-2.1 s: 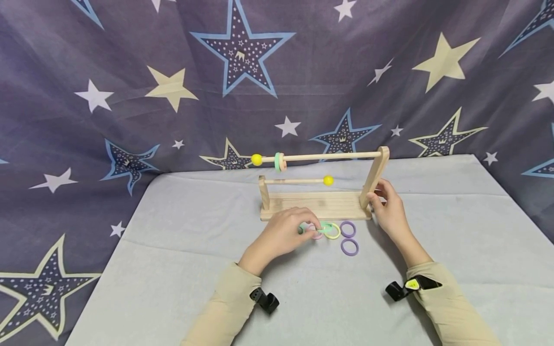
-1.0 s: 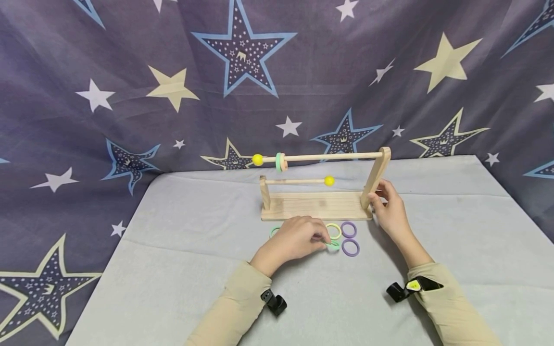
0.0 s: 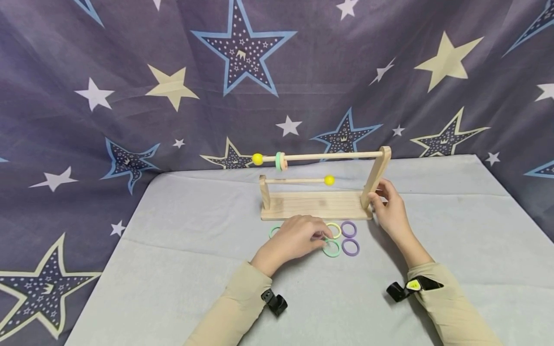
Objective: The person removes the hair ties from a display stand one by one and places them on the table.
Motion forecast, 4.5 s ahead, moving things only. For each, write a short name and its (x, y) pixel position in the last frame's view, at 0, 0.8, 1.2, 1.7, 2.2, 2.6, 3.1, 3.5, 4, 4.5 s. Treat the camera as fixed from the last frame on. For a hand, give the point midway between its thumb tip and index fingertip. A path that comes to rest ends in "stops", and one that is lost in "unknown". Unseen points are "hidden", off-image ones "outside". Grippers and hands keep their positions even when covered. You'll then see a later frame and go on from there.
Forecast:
left hand: (324, 241) (312, 216) (302, 201) (287, 190) (278, 183) (271, 178) (271, 173) (273, 170) (269, 170) (262, 170)

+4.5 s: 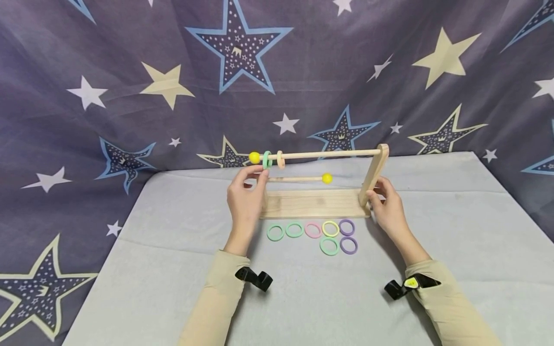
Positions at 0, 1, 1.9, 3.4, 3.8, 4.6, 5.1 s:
green hair tie: (267, 160) (252, 158) (251, 168) (282, 188) (297, 203) (311, 224) (311, 233)
left hand: (259, 168) (247, 166) (250, 174) (275, 199) (286, 211) (299, 228) (301, 237)

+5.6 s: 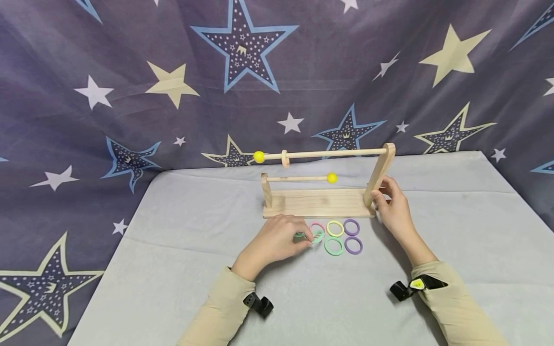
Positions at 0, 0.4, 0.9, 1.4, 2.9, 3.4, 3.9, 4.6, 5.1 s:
left hand: (307, 242) (306, 247) (305, 249) (304, 248) (303, 210) (287, 187) (276, 171) (281, 166) (281, 166)

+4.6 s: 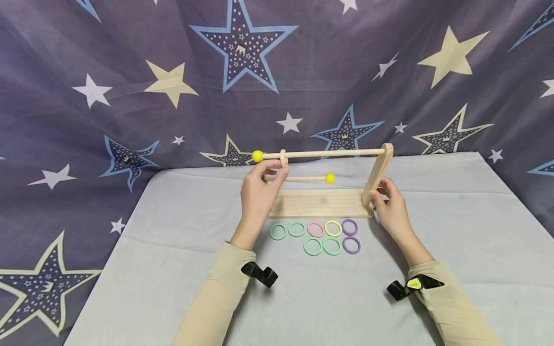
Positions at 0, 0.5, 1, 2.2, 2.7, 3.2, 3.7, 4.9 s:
peach hair tie: (284, 158) (283, 158) (279, 159) (263, 158) (262, 157) (259, 157) (253, 158) (260, 179)
left hand: (280, 165) (279, 166) (274, 166) (255, 165) (253, 163) (251, 162) (248, 164) (255, 186)

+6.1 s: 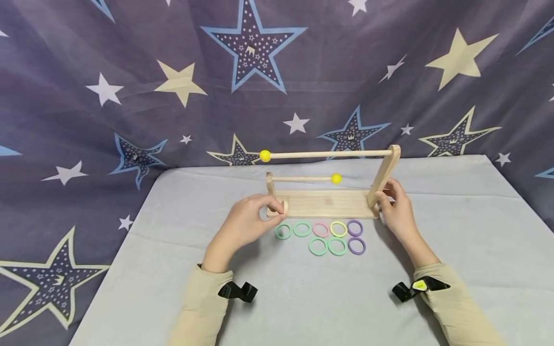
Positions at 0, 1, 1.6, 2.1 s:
peach hair tie: (285, 207) (298, 227) (302, 243) (301, 243)
left hand: (278, 216) (290, 231) (294, 246) (293, 246)

